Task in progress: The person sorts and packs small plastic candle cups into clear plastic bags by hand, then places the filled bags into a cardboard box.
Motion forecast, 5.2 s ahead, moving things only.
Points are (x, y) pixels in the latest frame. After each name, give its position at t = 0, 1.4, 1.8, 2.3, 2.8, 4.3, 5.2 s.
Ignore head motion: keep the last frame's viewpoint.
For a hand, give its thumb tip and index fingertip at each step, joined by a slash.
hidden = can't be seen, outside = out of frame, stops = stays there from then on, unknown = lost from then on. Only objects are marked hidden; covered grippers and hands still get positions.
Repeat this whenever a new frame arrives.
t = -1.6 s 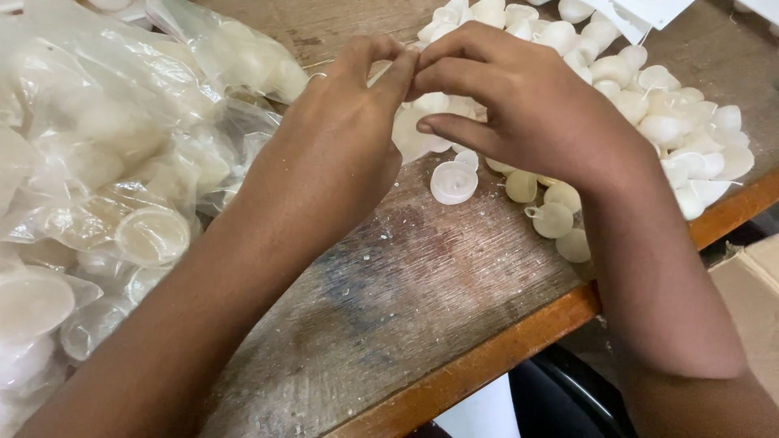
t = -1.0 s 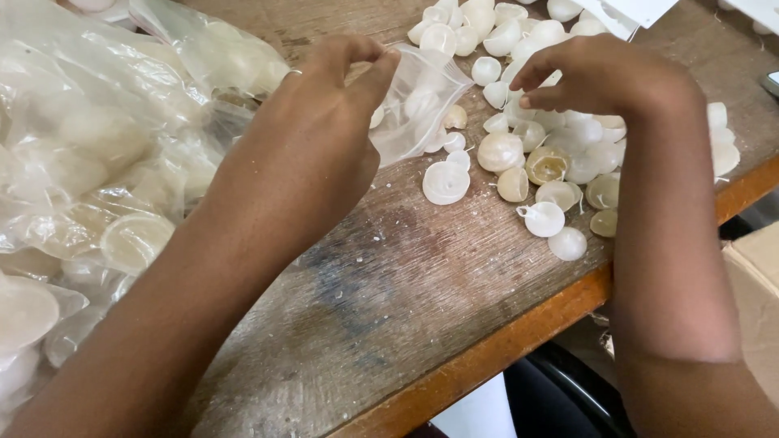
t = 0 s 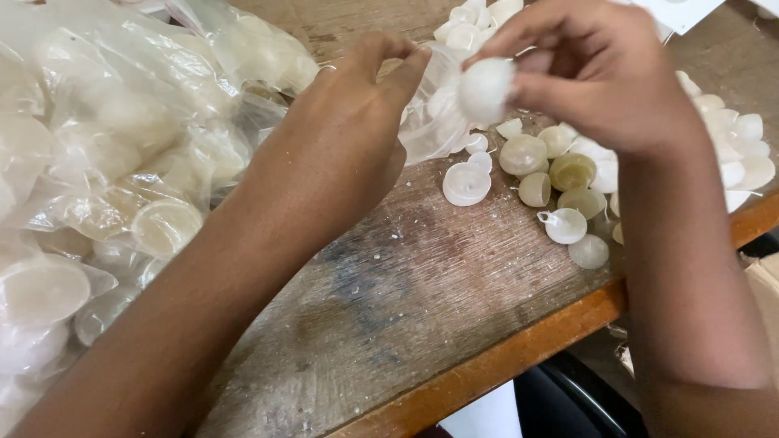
small clear zip bag: (432, 112) (445, 114) (442, 113) (435, 113) (444, 84) (435, 123) (424, 141)
left hand: (366, 120)/(418, 54) (366, 131)/(425, 69) (361, 126)/(421, 69) (375, 121)/(424, 74) (388, 61)/(347, 40) (394, 62)/(370, 26) (376, 94)/(379, 64)
right hand: (507, 76)/(497, 44) (529, 118)/(531, 87) (537, 97)/(544, 67) (468, 123)/(469, 91) (535, 60)/(558, 32) (493, 111)/(496, 57) (464, 151)/(457, 87)

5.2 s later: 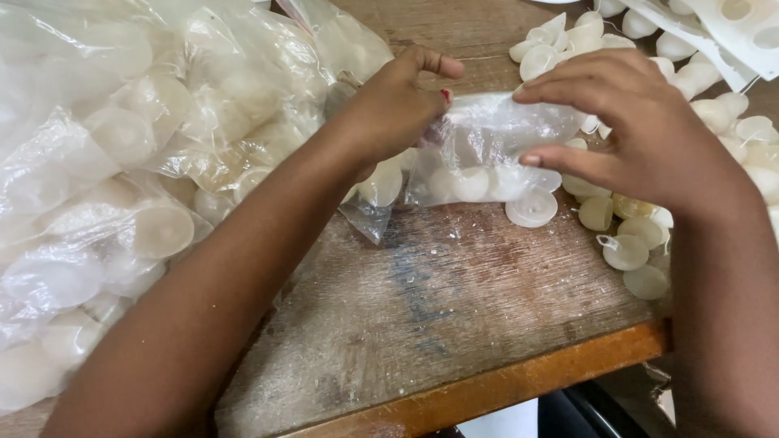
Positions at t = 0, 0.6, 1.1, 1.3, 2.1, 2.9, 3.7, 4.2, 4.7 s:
small clear zip bag: (487, 150) (492, 178) (499, 172) (428, 85) hidden hidden hidden hidden hidden
larger clear plastic bag: hidden hidden hidden hidden hidden outside outside (560, 290) (499, 263)
left hand: (449, 102)/(453, 77) (480, 175)/(473, 161) (478, 140)/(469, 139) (392, 72)/(379, 69) (328, 115)/(318, 69) unknown
right hand: (526, 162)/(527, 104) (514, 192)/(506, 151) (531, 153)/(524, 138) (555, 106)/(561, 38) (554, 122)/(553, 99) outside outside (538, 226)/(540, 226) (469, 213)/(469, 157)

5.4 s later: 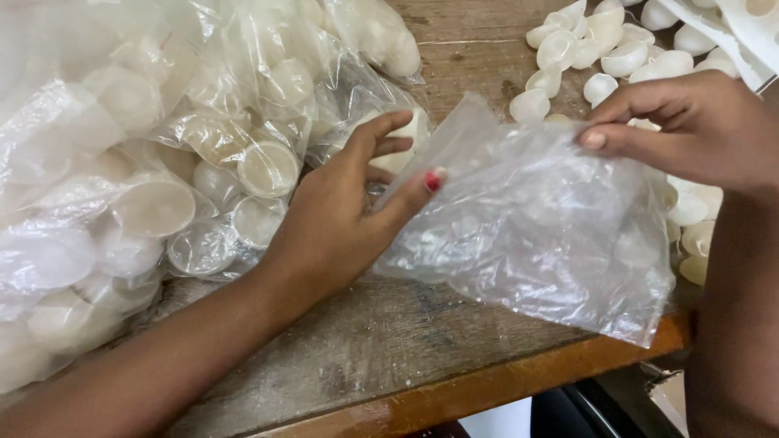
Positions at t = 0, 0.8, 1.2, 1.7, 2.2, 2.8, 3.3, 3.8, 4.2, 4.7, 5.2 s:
larger clear plastic bag: (536, 219) (447, 155) (391, 115) (371, 110) (463, 155) (481, 126) (537, 125) (567, 152) (558, 179) (560, 183) (532, 180)
cream plastic candle cup: (601, 168) (601, 168) (601, 168) (601, 168) (601, 168) (601, 168) (601, 168) (601, 168) (609, 169) (598, 163) (573, 151)
left hand: (406, 168)/(404, 185) (455, 206)/(403, 83) (321, 112)/(326, 97) (331, 106)/(340, 100) (413, 146)/(436, 118) (518, 232)/(580, 183) (512, 162)/(518, 142) (478, 87)/(498, 59) (477, 119)/(486, 98) (479, 139)/(494, 102) (465, 148)/(493, 84)

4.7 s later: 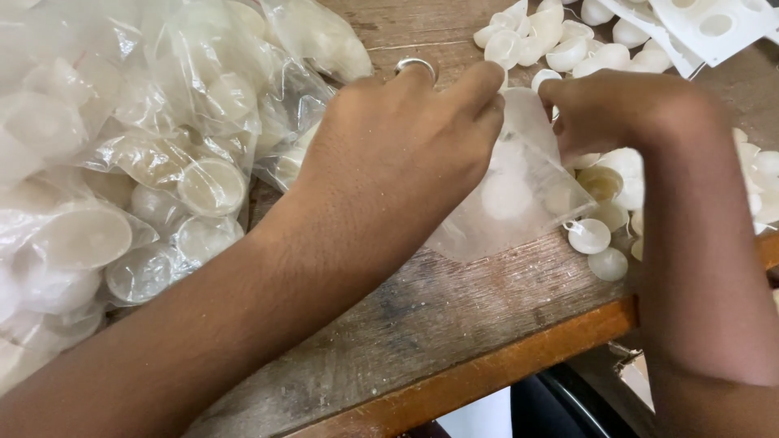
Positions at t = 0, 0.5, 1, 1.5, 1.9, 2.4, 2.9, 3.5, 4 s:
larger clear plastic bag: (511, 189) (485, 186) (523, 163) (488, 202) (492, 194) (491, 192) (466, 196) (474, 174) (526, 183)
large translucent candle cup: hidden hidden hidden hidden hidden (553, 18) (569, 204) hidden hidden
left hand: (432, 148)/(442, 110) (419, 157)/(440, 92) (432, 136)/(480, 67) (401, 166)/(492, 74) (403, 180)/(478, 89) (404, 169)/(474, 84) (412, 160)/(478, 77) (397, 155)/(456, 61) (406, 188)/(498, 98)
right hand: (551, 154)/(556, 114) (530, 207)/(505, 140) (572, 109)/(566, 83) (556, 33)/(541, 2) (536, 60)/(523, 18) (546, 41)/outside (600, 152)/(562, 126) (506, 158)/(475, 103) (680, 28)/(676, 12)

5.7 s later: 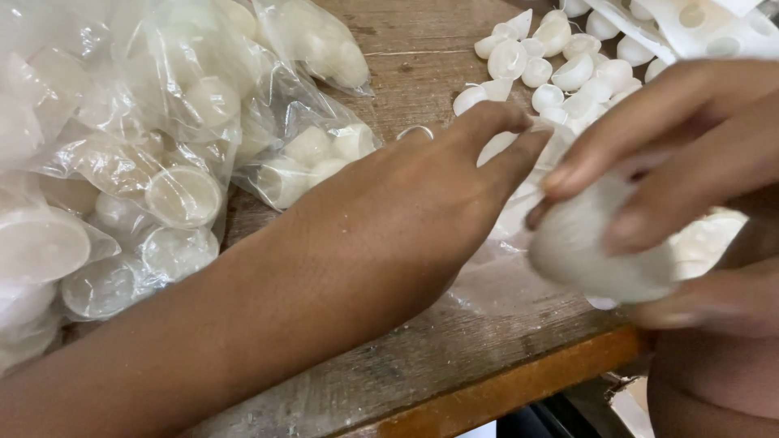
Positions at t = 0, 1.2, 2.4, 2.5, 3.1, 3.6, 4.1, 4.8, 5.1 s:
larger clear plastic bag: (517, 243) (547, 241) (524, 251) (500, 258) (533, 238) (568, 103) (548, 101) (526, 130) (503, 147)
left hand: (432, 200)/(539, 130) (416, 203)/(534, 122) (431, 206)/(545, 122) (443, 208)/(546, 122) (447, 200)/(481, 196) (512, 136)/(458, 82) (501, 56)/(473, 54) (468, 101)/(447, 143) (482, 126)/(454, 128)

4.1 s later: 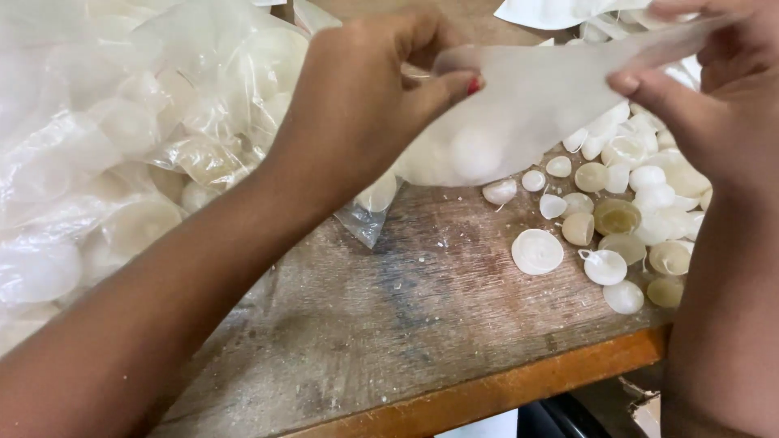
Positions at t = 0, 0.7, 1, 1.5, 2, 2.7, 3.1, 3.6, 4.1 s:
larger clear plastic bag: (529, 109) (512, 134) (496, 150) (502, 164) (484, 168) (476, 178) (485, 186) (473, 183) (479, 190)
left hand: (480, 74)/(460, 73) (461, 112)/(446, 148) (473, 131)/(452, 135) (474, 155)/(464, 145) (468, 139)/(466, 131) (453, 140)/(453, 125) (474, 180)/(463, 169) (459, 164)/(450, 165) (471, 206)/(469, 155)
right hand: (634, 73)/(654, 63) (569, 166)/(575, 105) (549, 158)/(559, 144) (570, 149)/(558, 125) (510, 186)/(504, 131) (499, 209)/(491, 152) (511, 189)/(515, 168) (511, 172)/(505, 132) (498, 189)/(490, 164)

